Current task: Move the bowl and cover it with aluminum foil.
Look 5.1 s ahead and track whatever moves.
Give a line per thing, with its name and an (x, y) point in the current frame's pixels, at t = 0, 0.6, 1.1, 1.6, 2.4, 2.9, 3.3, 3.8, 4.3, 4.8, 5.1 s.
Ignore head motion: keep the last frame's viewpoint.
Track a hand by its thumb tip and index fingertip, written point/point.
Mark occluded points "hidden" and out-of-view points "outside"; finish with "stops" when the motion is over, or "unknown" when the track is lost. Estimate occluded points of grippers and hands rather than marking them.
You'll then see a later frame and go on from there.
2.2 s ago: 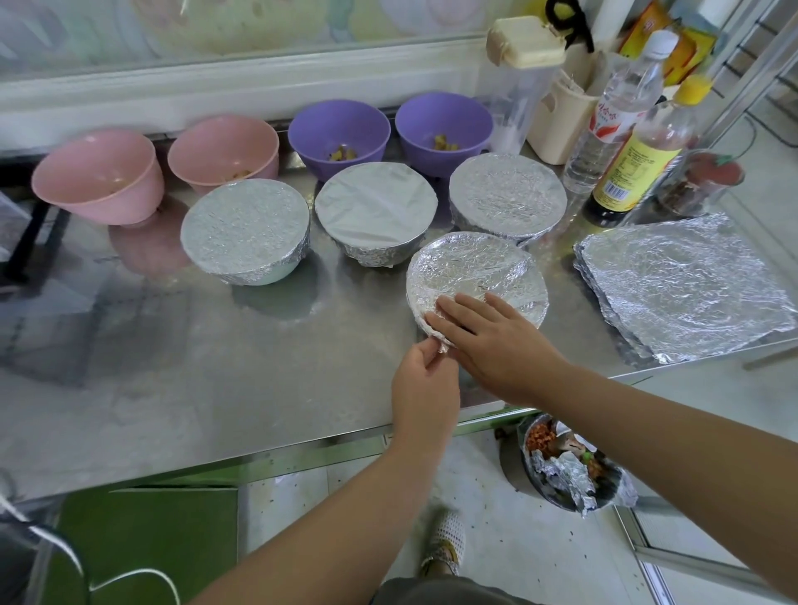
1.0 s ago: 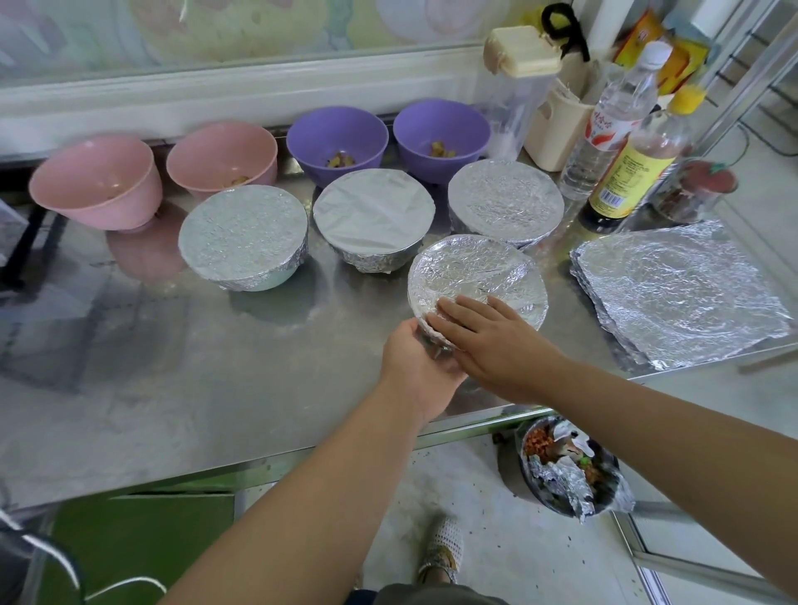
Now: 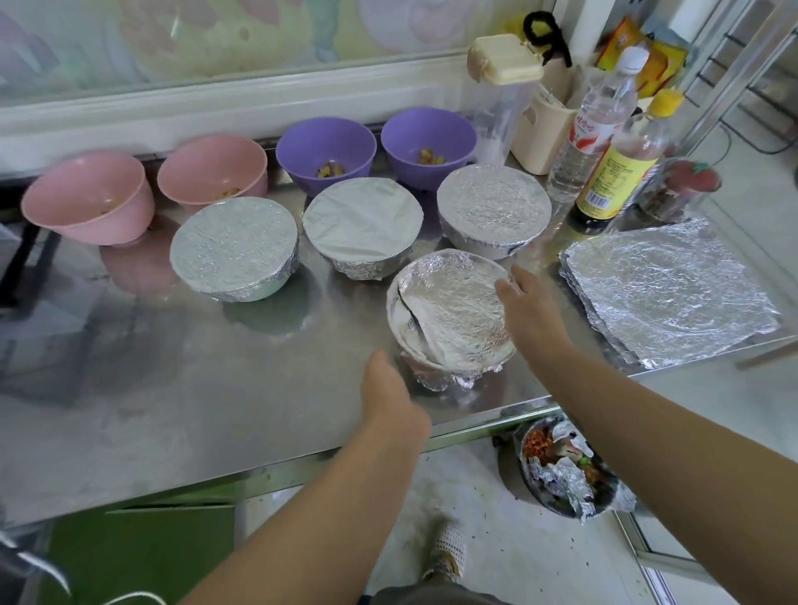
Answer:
foil-covered pale green bowl: (451, 317) (445, 312) (433, 311) stops
left hand: (395, 350)/(416, 347) (403, 317)/(418, 300) (393, 364)/(390, 354) (427, 366)/(420, 364) (453, 382)/(435, 375) (459, 382)/(451, 381) (445, 373)/(439, 370) (400, 336)/(423, 331) (392, 337)/(405, 347) (376, 324)/(414, 329) (371, 320)/(393, 327)
right hand: (503, 281)/(511, 265) (515, 305)/(505, 270) (407, 316)/(446, 240) (390, 337)/(425, 242) (386, 337)/(428, 247) (386, 336)/(428, 248) (386, 337)/(428, 249) (384, 340)/(428, 248) (384, 338)/(427, 249) (382, 334)/(432, 249) (448, 266)/(475, 244)

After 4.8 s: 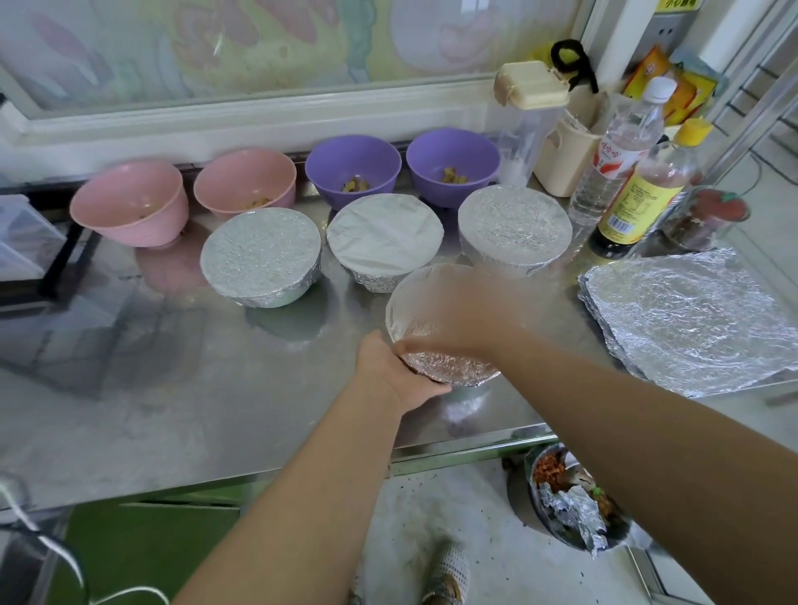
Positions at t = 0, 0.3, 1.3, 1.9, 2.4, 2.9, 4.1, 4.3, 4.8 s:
foil-covered pale green bowl: (449, 327) (451, 325) (333, 197) (146, 293) (167, 303) (183, 310) (133, 290) stops
pink bowl with food pieces: (131, 203) (131, 203) (131, 203) (131, 203) (131, 203) (133, 201) (206, 152) (336, 222) (471, 346)
left hand: (391, 337)/(428, 344) (387, 332)/(408, 340) (275, 192)/(306, 179) unknown
right hand: (396, 346)/(451, 265) (465, 284)/(493, 263) (383, 139)/(389, 126) (151, 244)/(155, 228) (163, 258)/(185, 239) (171, 230)/(164, 231) (284, 199)/(277, 189) (408, 266)/(408, 255) (530, 381)/(520, 362)

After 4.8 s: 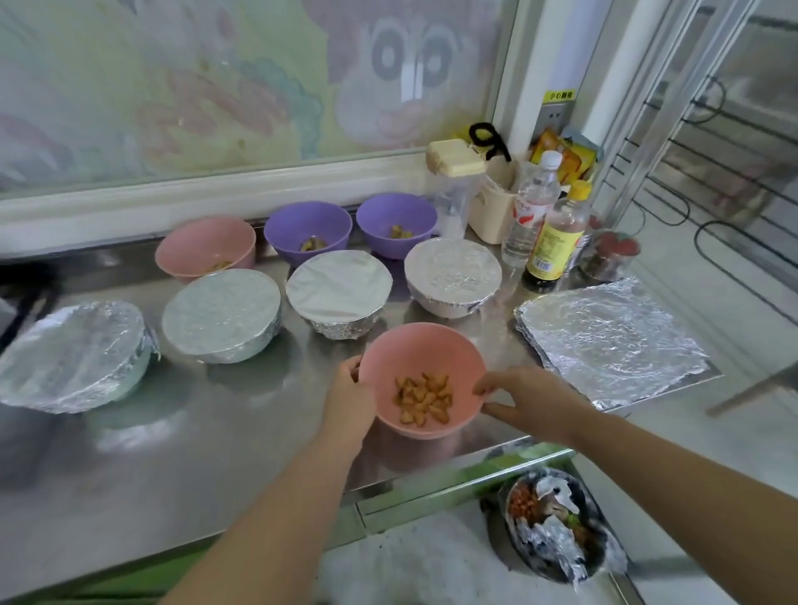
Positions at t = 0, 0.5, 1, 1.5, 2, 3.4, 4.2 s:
aluminum foil sheet: (611, 341) (613, 334) (614, 335) (623, 321) (612, 268) (415, 400) (409, 406)
left hand: (372, 387)/(369, 360) (430, 380)/(444, 367) (439, 373)/(453, 364) (452, 365)/(467, 355) (533, 322)/(518, 316) (359, 404)/(352, 393) (423, 426)/(400, 363)
right hand: (479, 406)/(469, 390) (566, 400)/(582, 370) (583, 397)/(577, 387) (604, 363)/(598, 364) (610, 314)/(607, 309) (463, 388)/(488, 385) (418, 410)/(419, 355)

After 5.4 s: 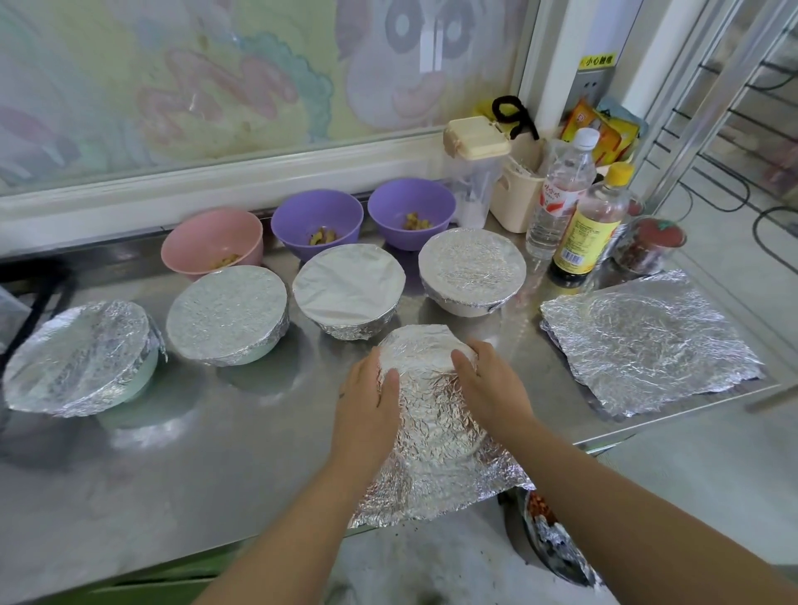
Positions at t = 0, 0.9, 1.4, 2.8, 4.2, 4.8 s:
left hand: (392, 371)/(379, 346) (403, 342)/(417, 329) (396, 343)/(413, 346) (445, 484)/(427, 376) (361, 404)/(397, 401) (399, 353)/(403, 341)
right hand: (456, 355)/(465, 348) (430, 366)/(430, 333) (427, 368)/(427, 331) (447, 484)/(441, 374) (442, 372)/(453, 336) (486, 413)/(509, 389)

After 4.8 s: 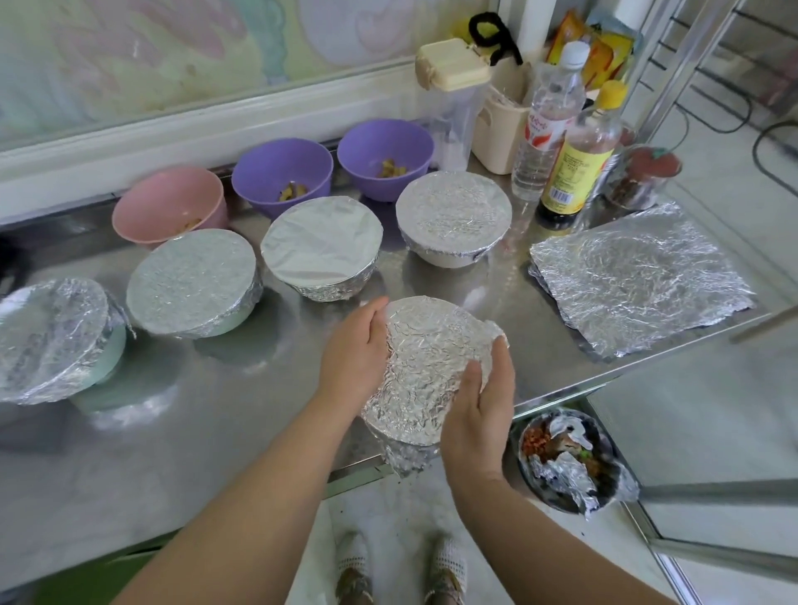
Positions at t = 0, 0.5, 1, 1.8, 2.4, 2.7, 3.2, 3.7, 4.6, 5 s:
pink bowl with food pieces: (424, 375) (427, 374) (423, 373) (419, 369) (427, 358) stops
aluminum foil sheet: (424, 372) (427, 370) (423, 370) (419, 365) (426, 350) stops
left hand: (380, 311)/(384, 298) (372, 315)/(375, 301) (361, 321)/(372, 305) (385, 374)/(347, 354) (334, 327)/(350, 319) (352, 394)/(358, 394) (358, 388)/(352, 400) (365, 408)/(372, 384) (370, 384)/(373, 383) (381, 396)/(380, 378)
right hand: (474, 366)/(497, 339) (527, 327)/(499, 330) (466, 321)/(443, 332) (414, 305)/(412, 287) (395, 353)/(444, 255) (387, 411)/(374, 290) (388, 416)/(377, 295) stops

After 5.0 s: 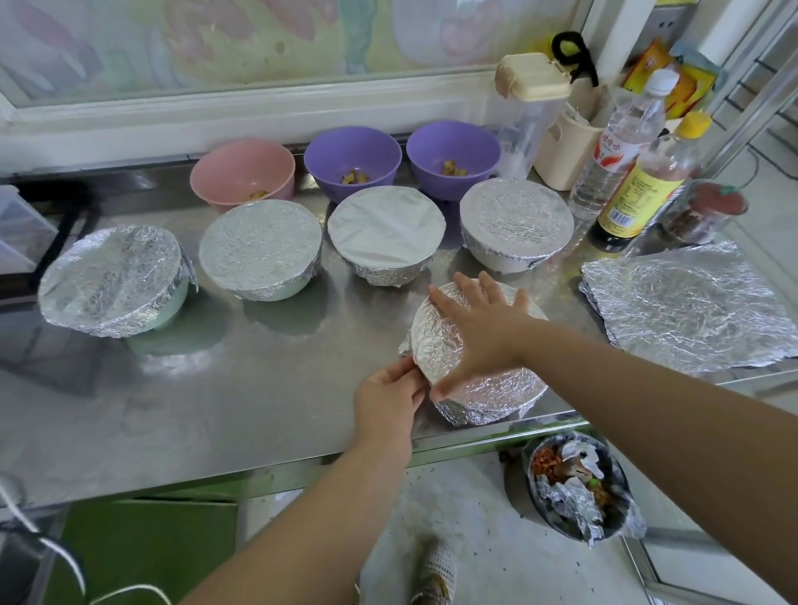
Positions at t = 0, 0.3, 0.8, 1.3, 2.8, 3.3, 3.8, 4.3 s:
left hand: (426, 382)/(427, 364) (415, 353)/(446, 337) (410, 317)/(451, 328) (422, 279)/(467, 328) (435, 395)/(424, 377) (417, 382)/(418, 377) (417, 399)/(413, 370) (423, 392)/(416, 379)

